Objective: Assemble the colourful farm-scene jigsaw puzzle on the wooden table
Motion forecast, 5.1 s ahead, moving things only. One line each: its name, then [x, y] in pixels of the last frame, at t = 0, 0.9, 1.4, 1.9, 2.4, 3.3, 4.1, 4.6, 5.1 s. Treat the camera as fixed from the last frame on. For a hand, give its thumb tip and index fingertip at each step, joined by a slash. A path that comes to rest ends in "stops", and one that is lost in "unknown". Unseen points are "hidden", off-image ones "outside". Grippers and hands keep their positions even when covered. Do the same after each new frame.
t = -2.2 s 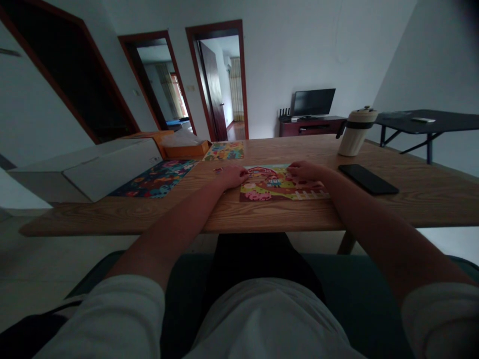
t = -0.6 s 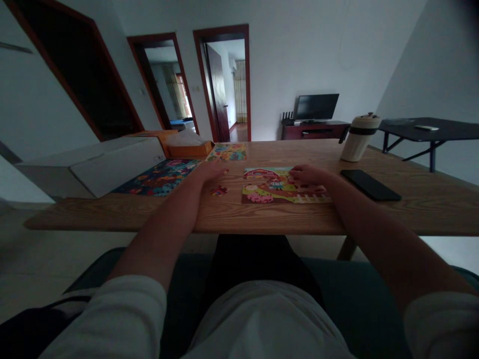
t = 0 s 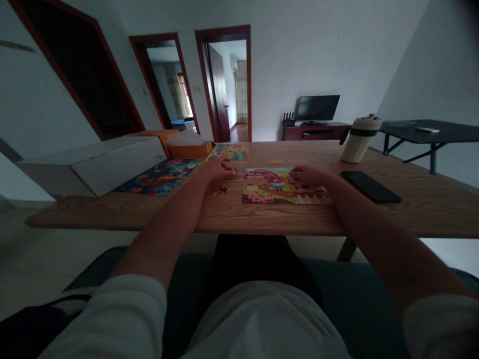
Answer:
small red and pink jigsaw piece: [231, 171] [243, 170] [247, 178] [246, 178] [247, 178] [247, 177] [247, 180] hidden hidden
left hand: [233, 173]/[230, 162] [250, 176]/[249, 167] [248, 184]/[255, 184] [252, 184]/[252, 184] [253, 185]/[250, 184] [255, 182]/[251, 182] [245, 183]/[258, 185] [239, 185]/[240, 174] [228, 193]/[228, 183]

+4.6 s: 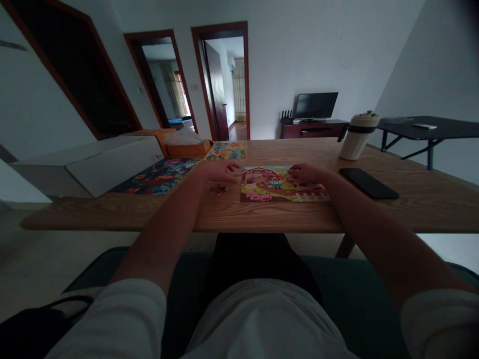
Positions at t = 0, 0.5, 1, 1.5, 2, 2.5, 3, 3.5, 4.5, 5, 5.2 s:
dark red jigsaw piece: [217, 189] [218, 188] [223, 183] [229, 170] [242, 165] [249, 168] [251, 171] [251, 172] [259, 169] [250, 173] [250, 175]
left hand: [237, 184]/[239, 172] [226, 191]/[227, 182] [225, 190]/[223, 182] [229, 177]/[230, 173] [249, 170]/[250, 168] [249, 170]/[250, 168] [250, 171]/[249, 171] [248, 171]/[248, 170] [256, 173]/[264, 173] [253, 182]/[256, 180] [251, 179]/[255, 177]

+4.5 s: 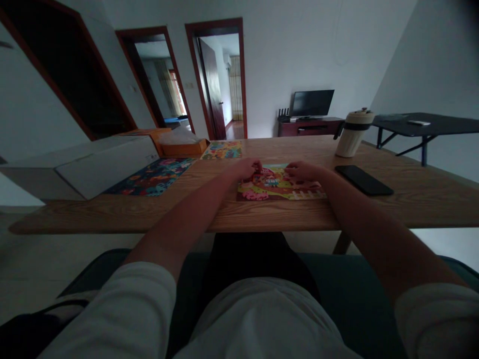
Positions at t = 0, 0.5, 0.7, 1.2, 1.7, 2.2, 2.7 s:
dark red jigsaw piece: [254, 169] [247, 173] [247, 174] [249, 174] [251, 175] [251, 175] hidden
left hand: [253, 172]/[260, 172] [249, 181]/[252, 179] [247, 179]/[252, 176] [251, 177]/[256, 174] [256, 182]/[260, 182] [256, 181]/[260, 180] [272, 178]/[269, 169]
right hand: [285, 171]/[285, 174] [285, 170]/[285, 174] [286, 170]/[286, 174] [285, 170]/[285, 175] [285, 171]/[285, 174] [285, 171]/[285, 174] [287, 162]/[286, 159]

